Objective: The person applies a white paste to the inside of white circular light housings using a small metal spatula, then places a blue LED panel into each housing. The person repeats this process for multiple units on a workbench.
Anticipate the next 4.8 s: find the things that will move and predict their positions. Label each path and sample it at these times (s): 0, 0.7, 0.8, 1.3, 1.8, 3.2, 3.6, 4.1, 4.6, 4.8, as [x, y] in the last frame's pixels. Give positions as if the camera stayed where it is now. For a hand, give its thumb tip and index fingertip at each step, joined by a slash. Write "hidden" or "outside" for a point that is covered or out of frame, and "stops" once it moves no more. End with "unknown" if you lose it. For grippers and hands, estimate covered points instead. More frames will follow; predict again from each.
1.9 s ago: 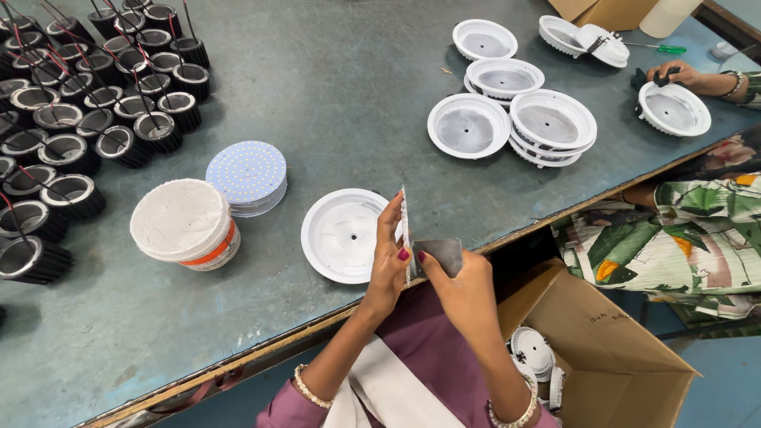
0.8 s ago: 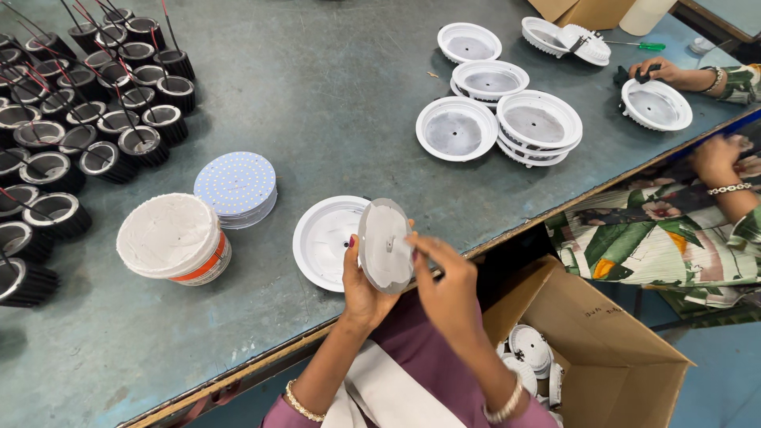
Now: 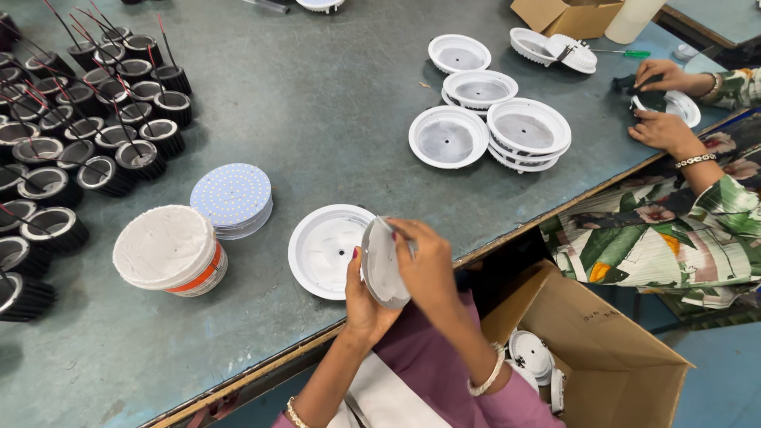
round blue LED panel: [384, 262] [394, 268] [393, 265] [391, 265] [384, 263] [342, 255] [340, 258] [338, 180] [408, 31] outside
white circular light housing: [337, 251] [337, 251] [337, 251] [337, 251] [337, 251] [337, 251] [340, 251] [342, 173] [410, 31] outside
small metal spatula: [404, 241] [412, 267] [401, 284] [439, 270] [413, 296] [455, 202] [460, 201] [450, 208] [427, 253] [433, 253]
left hand: [354, 252]/[394, 240] [363, 247]/[400, 240] [359, 247]/[400, 243] [348, 239]/[402, 234] [341, 240]/[391, 231] [365, 265]/[359, 235] [314, 268]/[279, 248] [326, 194]/[326, 195] [425, 50]/[414, 51] [443, 66]/[441, 65]
right hand: [399, 234]/[390, 217] [408, 263]/[393, 243] [402, 284]/[387, 264] [439, 266]/[420, 249] [428, 306]/[407, 276] [456, 206]/[452, 195] [462, 206]/[460, 197] [517, 159]/[519, 156] [635, 120]/[633, 119] [623, 120]/[624, 113]

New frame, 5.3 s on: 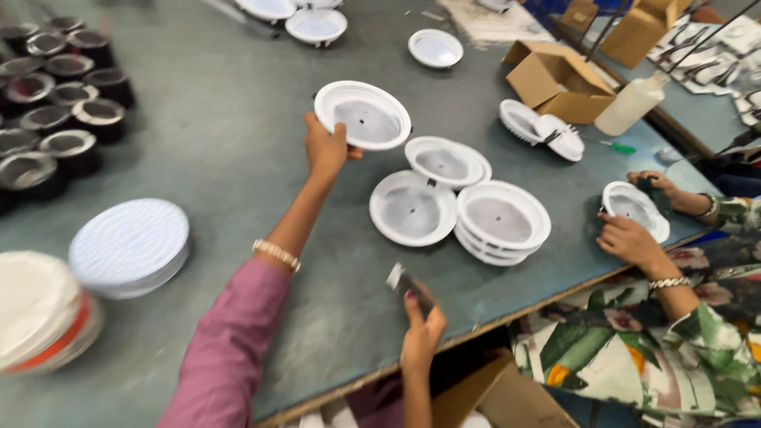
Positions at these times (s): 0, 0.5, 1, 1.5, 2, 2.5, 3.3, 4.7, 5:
small metal spatula: [409, 289] [394, 289] outside outside [32, 322] [63, 331] [47, 267] [267, 315] [263, 327]
white circular light housing: [361, 115] [263, 346] [265, 326] [265, 326] [265, 326] [265, 326] [265, 326] [275, 327] [269, 321]
white paste tub with orange label: [38, 313] [38, 313] [57, 303] [91, 317] [84, 311] [83, 311] [58, 302] [46, 306] [46, 306]
left hand: [340, 127]/[327, 119] [224, 349]/[225, 334] [60, 360]/outside [83, 366]/outside [76, 364]/outside [75, 364]/outside [56, 353]/outside [245, 297]/[257, 290] [237, 298]/[245, 285]
right hand: [412, 294]/[414, 286] [394, 295]/[398, 283] outside [88, 329]/[66, 337] [82, 318]/[61, 328] [88, 325]/[55, 326] [46, 267]/[51, 246] [269, 350]/[261, 314] [266, 369]/[256, 331]

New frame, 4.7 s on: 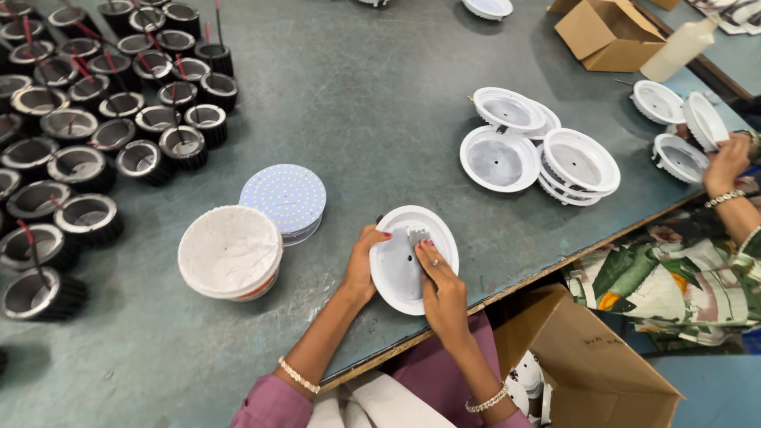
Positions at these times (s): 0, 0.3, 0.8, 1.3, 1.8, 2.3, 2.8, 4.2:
small metal spatula: [421, 246] [416, 256] [442, 234] [422, 213] [395, 245] [410, 271] [422, 247] [423, 223]
white circular light housing: [413, 259] [409, 254] [402, 238] [401, 238] [399, 240] [399, 237] [403, 239] [393, 239]
left hand: [384, 237]/[387, 231] [379, 237]/[379, 227] [382, 229]/[371, 200] [385, 223]/[386, 195] [378, 217]/[387, 199] [370, 211]/[382, 197] [381, 216]/[388, 200] [372, 221]/[376, 203]
right hand: [426, 274]/[418, 245] [424, 289]/[414, 259] [445, 234]/[443, 228] [417, 214]/[415, 211] [396, 248]/[384, 228] [429, 285]/[401, 277] [430, 261]/[421, 242] [422, 228]/[419, 214]

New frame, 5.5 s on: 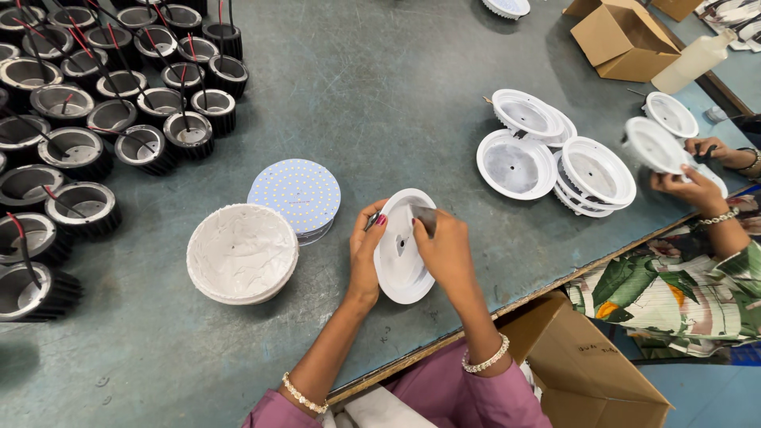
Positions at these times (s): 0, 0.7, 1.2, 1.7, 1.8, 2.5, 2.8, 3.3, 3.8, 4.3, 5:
small metal spatula: [423, 219] [425, 252] [418, 284] [436, 242] [439, 264] [439, 268] [417, 280] [454, 232] [444, 256] [482, 258] [505, 269]
white circular light housing: [405, 245] [411, 249] [410, 247] [413, 251] [413, 251] [421, 248] [423, 242] [419, 245] [428, 248] [497, 307] [497, 307]
round blue LED panel: [294, 195] [294, 195] [294, 195] [294, 195] [294, 195] [294, 195] [294, 195] [294, 195] [294, 195] [294, 195] [306, 183]
left hand: [382, 221]/[389, 205] [379, 219]/[389, 206] [377, 219]/[387, 207] [378, 219]/[387, 206] [376, 219]/[387, 206] [379, 220]/[390, 207] [383, 223]/[391, 208] [381, 222]/[391, 209] [379, 223]/[389, 209] [385, 224]/[372, 214] [334, 210]/[327, 185]
right hand: [415, 220]/[416, 211] [432, 260]/[414, 243] [417, 287]/[405, 272] [433, 247]/[420, 233] [436, 268]/[424, 254] [435, 274]/[429, 255] [412, 285]/[412, 259] [450, 238]/[449, 219] [441, 263]/[437, 246] [487, 262]/[485, 251] [511, 270]/[506, 261]

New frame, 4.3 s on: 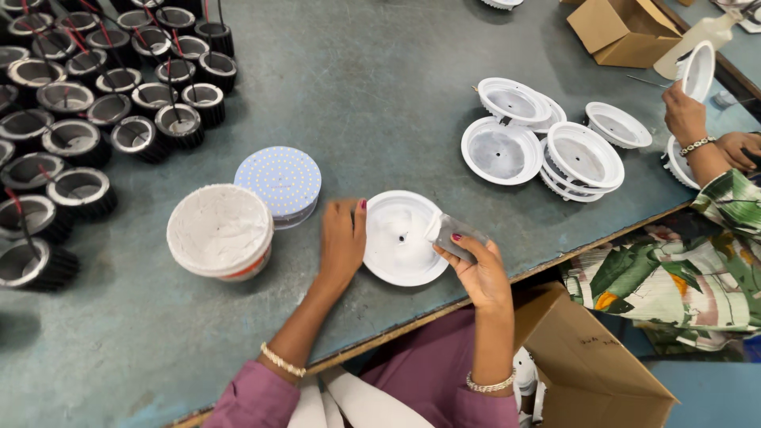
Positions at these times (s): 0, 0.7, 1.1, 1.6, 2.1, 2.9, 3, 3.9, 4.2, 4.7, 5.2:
small metal spatula: [455, 235] [478, 245] [475, 243] [460, 222] [447, 220] [393, 250] [383, 257] [430, 240] [431, 244] [437, 244] [445, 265]
round blue LED panel: [277, 180] [293, 174] [337, 154] [407, 263] [388, 271] [370, 275] [369, 274] [389, 272] [399, 268] [408, 272] [413, 270]
round blue LED panel: hidden [275, 194] [319, 203] stops
left hand: [364, 207]/[353, 199] [319, 197]/[311, 173] [332, 174]/[331, 155] [369, 225]/[377, 235] [333, 242]/[376, 220] [316, 237]/[367, 210] [319, 240]/[370, 213] [373, 265]/[389, 213] [395, 274]/[398, 214] [401, 276]/[404, 208] [415, 278]/[407, 209]
right hand: [460, 239]/[459, 229] [483, 246]/[478, 237] [480, 244]/[479, 234] [473, 228]/[463, 215] [459, 239]/[452, 211] [402, 278]/[399, 238] [394, 280]/[386, 241] [423, 239]/[417, 237] [419, 246]/[415, 243] [428, 244]/[425, 243] [435, 264]/[430, 250]

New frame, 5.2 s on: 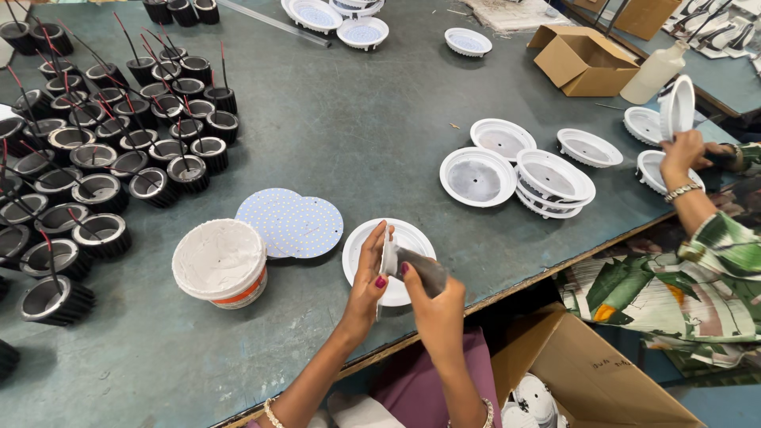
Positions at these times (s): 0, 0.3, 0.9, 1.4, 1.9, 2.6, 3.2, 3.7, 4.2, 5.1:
small metal spatula: [417, 269] [419, 260] [420, 277] [410, 255] [394, 309] [405, 320] [398, 268] [409, 292] [405, 278] [407, 273]
round blue LED panel: [384, 271] [387, 273] [388, 274] [383, 272] [381, 269] [374, 270] [369, 261] [363, 256] [372, 258] [379, 262]
left hand: [386, 279]/[383, 223] [383, 268]/[391, 227] [373, 253]/[391, 236] [363, 243]/[397, 246] [357, 234]/[399, 244] [343, 229]/[393, 236] [333, 232]/[378, 230] [327, 233]/[370, 224] [347, 237]/[376, 227] [355, 253]/[376, 225]
right hand: [407, 267]/[404, 257] [408, 259]/[408, 250] [407, 274]/[404, 254] [400, 253]/[399, 234] [385, 301]/[380, 284] [394, 318]/[385, 303] [402, 272]/[390, 254] [403, 294]/[392, 276] [400, 279]/[392, 262] [402, 279]/[396, 259]

